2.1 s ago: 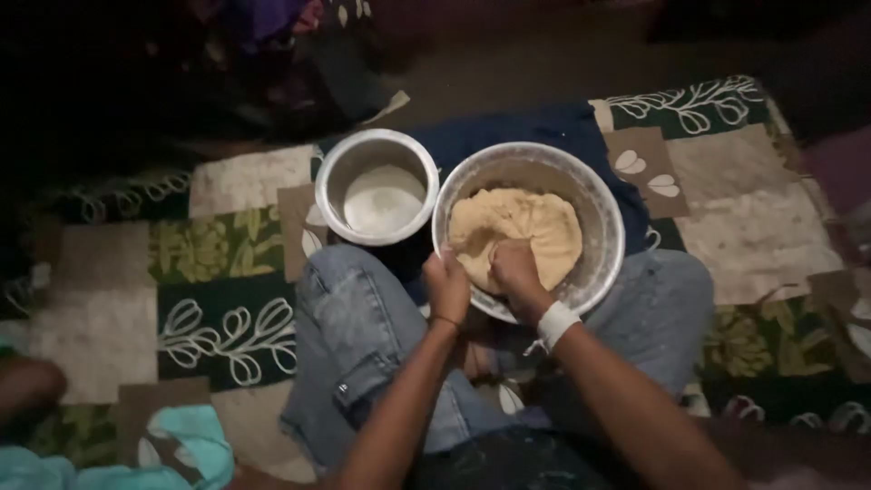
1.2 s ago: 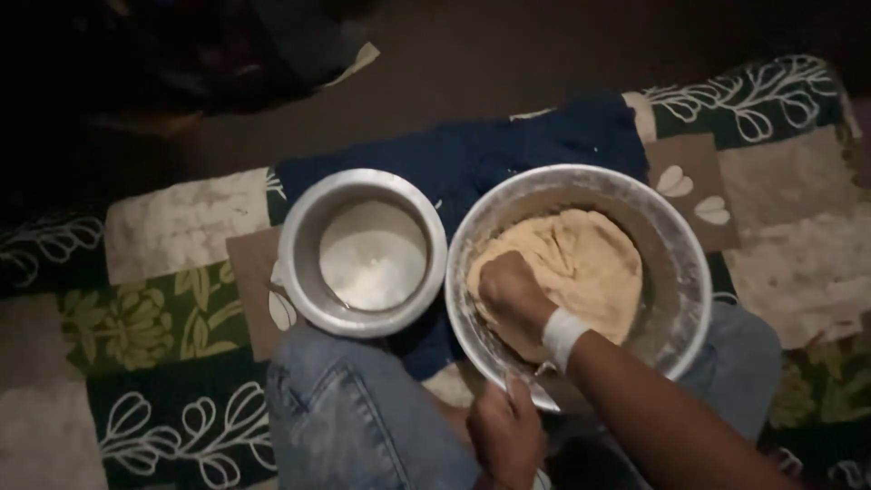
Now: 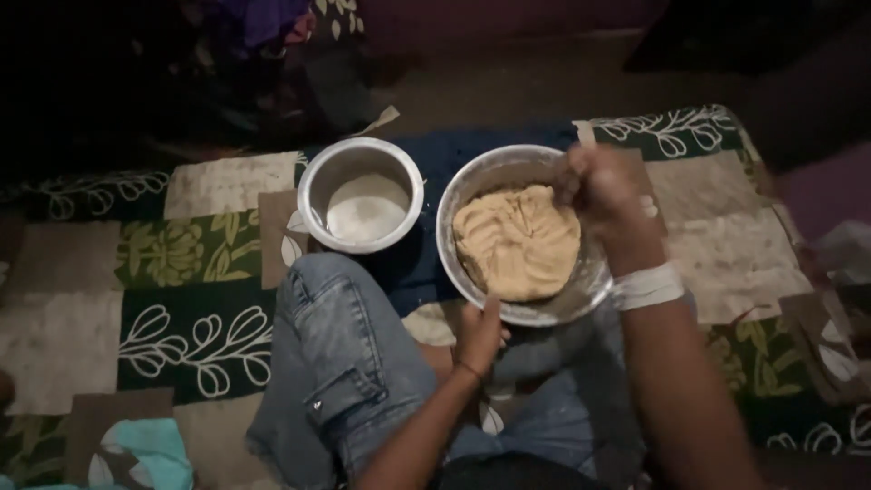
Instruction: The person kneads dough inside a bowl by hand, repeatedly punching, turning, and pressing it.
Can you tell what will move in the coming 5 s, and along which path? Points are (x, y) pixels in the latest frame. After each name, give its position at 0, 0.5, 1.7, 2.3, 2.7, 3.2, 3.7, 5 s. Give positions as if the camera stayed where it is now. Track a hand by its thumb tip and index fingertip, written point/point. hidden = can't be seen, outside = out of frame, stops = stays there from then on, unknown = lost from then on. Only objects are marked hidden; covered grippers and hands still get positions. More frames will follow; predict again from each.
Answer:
large steel mixing bowl: (529, 235) (539, 260) (530, 248) (526, 244) (540, 237) (542, 244) (527, 241) (540, 233)
left hand: (494, 296)/(503, 312) (503, 327)/(508, 346) (499, 307)/(506, 304) (497, 305)/(501, 326) (514, 305)/(517, 314) (504, 299)/(493, 315) (493, 297)/(496, 309) (523, 301)/(516, 317)
right hand: (573, 166)/(578, 175) (506, 258)/(511, 261) (520, 267)/(522, 227) (502, 261)/(503, 241) (503, 261)/(510, 248) (504, 268)/(510, 266) (527, 301)/(534, 295) (524, 297)/(520, 272)

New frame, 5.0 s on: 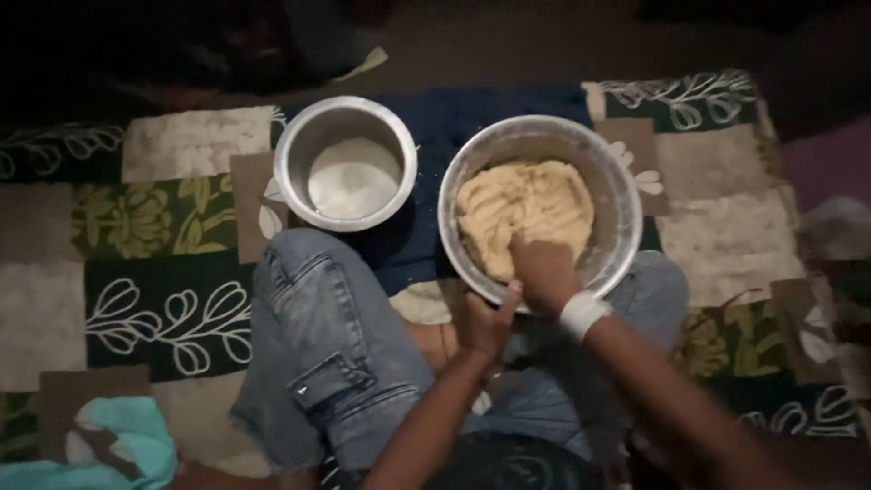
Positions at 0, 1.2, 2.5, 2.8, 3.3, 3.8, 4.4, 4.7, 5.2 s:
large steel mixing bowl: (540, 214) (552, 219) (547, 224) (543, 220) (554, 216) (552, 216) (549, 220) (546, 216) (530, 232)
lump of beige dough: (524, 219) (534, 219) (532, 226) (528, 221) (537, 219) (537, 220) (533, 222) (532, 221) (517, 239)
left hand: (517, 286)/(507, 299) (521, 293)/(519, 308) (519, 297)/(512, 305) (518, 292)/(511, 301) (522, 285)/(511, 290) (515, 283)/(508, 299) (521, 299)/(514, 300) (519, 294)/(513, 298) (482, 291)/(484, 300)
right hand: (517, 280)/(515, 253) (522, 259)/(517, 234) (521, 277)/(522, 266) (509, 267)/(517, 247) (513, 271)/(522, 254) (522, 274)/(518, 242) (503, 267)/(516, 234) (507, 267)/(507, 247) (520, 243)/(520, 225)

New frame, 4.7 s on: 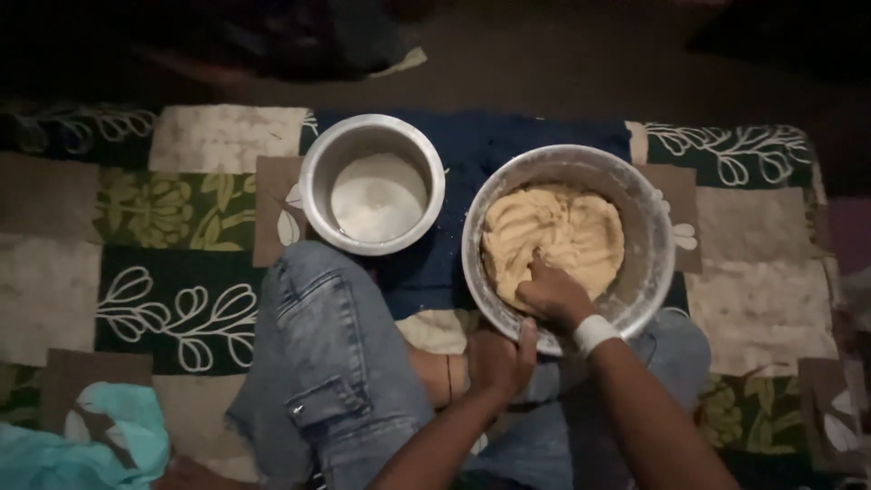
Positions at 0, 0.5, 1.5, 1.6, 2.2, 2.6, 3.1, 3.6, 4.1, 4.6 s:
large steel mixing bowl: (568, 249) (549, 265) (536, 266) (543, 265) (537, 261) (536, 262) (528, 291) (538, 261) (530, 284) (529, 275)
lump of beige dough: (553, 248) (535, 270) (526, 265) (537, 277) (528, 271) (526, 270) (518, 279) (528, 257) (522, 276) (515, 284)
left hand: (532, 327)/(524, 327) (494, 318)/(496, 327) (457, 291)/(459, 291) (446, 296)/(453, 297) (451, 294)/(463, 295) (454, 291)/(462, 310) (451, 319)/(460, 316) (464, 304)/(466, 312) (457, 322)/(459, 349) (459, 311)/(469, 315)
right hand: (522, 293)/(524, 271) (537, 275)/(539, 255) (486, 235)/(493, 206) (497, 267)/(510, 235) (520, 296)/(525, 290) (509, 254)/(512, 259) (501, 274)/(509, 274) (482, 299)/(496, 295) (479, 289)/(481, 289) (497, 272)/(498, 247)

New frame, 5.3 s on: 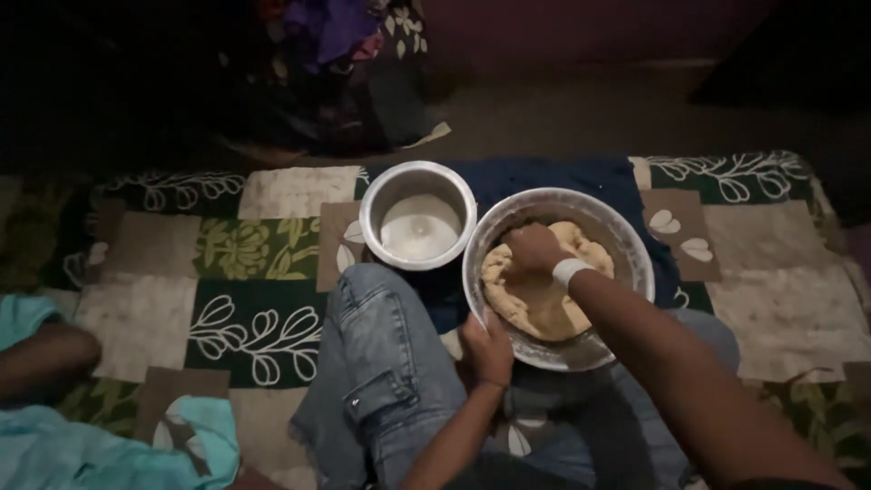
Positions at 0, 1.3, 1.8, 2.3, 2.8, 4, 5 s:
large steel mixing bowl: (558, 279) (554, 261) (564, 264) (568, 257) (548, 265) (574, 253) (574, 288)
lump of beige dough: (546, 282) (546, 272) (553, 275) (555, 268) (533, 262) (558, 245) (559, 302)
left hand: (492, 310)/(493, 314) (495, 302)/(497, 311) (513, 306)/(505, 313) (514, 306)/(510, 311) (526, 342)/(537, 341) (489, 268)/(485, 267) (498, 325)/(494, 339)
right hand: (510, 288)/(510, 259) (594, 354)/(577, 312) (530, 321)/(539, 323) (528, 309)/(528, 306) (523, 314)/(529, 317) (511, 280)/(520, 282) (518, 333)/(523, 339)

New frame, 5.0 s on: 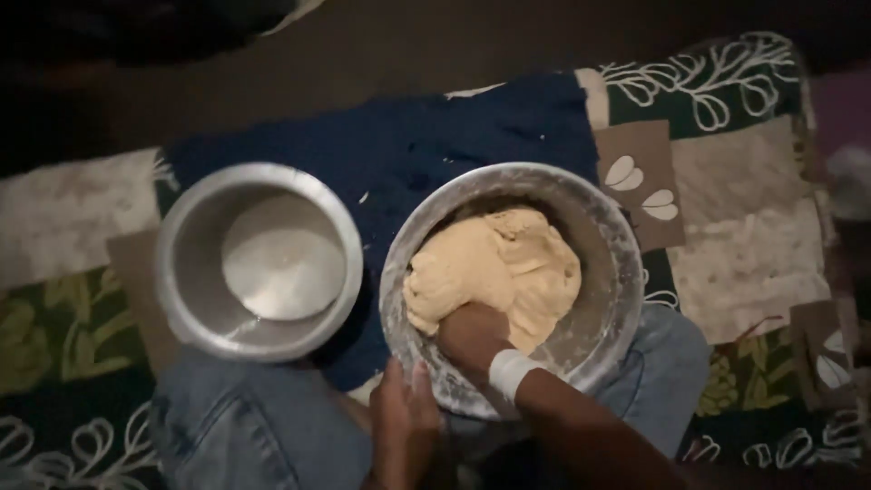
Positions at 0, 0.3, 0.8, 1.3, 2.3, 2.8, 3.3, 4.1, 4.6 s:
large steel mixing bowl: (512, 290) (510, 259) (478, 259) (494, 274) (524, 301) (491, 301) (498, 297) (488, 307) (479, 294)
lump of beige dough: (493, 279) (490, 242) (465, 285) (486, 275) (509, 283) (474, 268) (489, 286) (474, 261) (463, 292)
left hand: (422, 361)/(421, 373) (428, 344)/(421, 343) (461, 357)/(467, 345) (396, 380)/(406, 360) (404, 327)/(404, 337) (493, 413)/(498, 415) (438, 381)/(441, 396) (479, 403)/(482, 393) (475, 392)/(482, 394)
right hand: (448, 330)/(454, 330) (452, 298)/(450, 290) (449, 335)/(453, 331) (423, 326)/(433, 320) (439, 336)/(440, 336) (455, 327)/(464, 323) (451, 328)/(462, 326) (502, 272)/(503, 274) (465, 259)/(466, 270)

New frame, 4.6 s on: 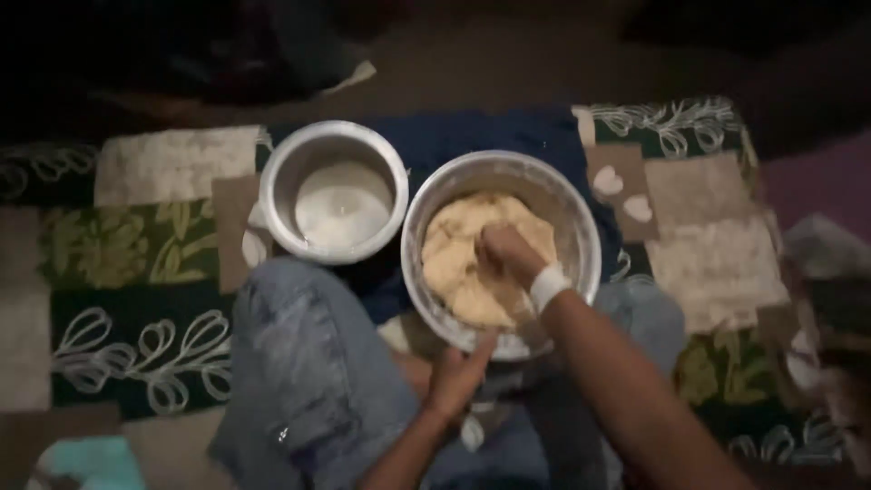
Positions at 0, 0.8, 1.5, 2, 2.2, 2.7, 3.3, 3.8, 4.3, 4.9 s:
large steel mixing bowl: (501, 255) (508, 255) (506, 242) (513, 248) (512, 250) (507, 251) (505, 239) (507, 248) (576, 290) (556, 322)
lump of beige dough: (487, 260) (494, 256) (497, 249) (497, 252) (498, 256) (494, 270) (497, 243) (498, 252) (521, 321) (514, 383)
left hand: (494, 335)/(500, 348) (488, 342)/(488, 342) (480, 306)/(476, 297) (447, 290)/(426, 263) (447, 291)/(435, 272) (437, 294)/(406, 277) (446, 281)/(416, 264) (435, 277)/(429, 272) (446, 295)/(434, 277) (434, 288)/(431, 312)
right hand: (490, 235)/(490, 242) (484, 235)/(490, 238) (536, 239)/(537, 215) (480, 214)/(495, 187) (478, 223)/(490, 195) (503, 274)/(507, 237) (487, 174)/(489, 175) (481, 202)/(475, 195) (539, 330)/(556, 305) (537, 398)/(552, 363)

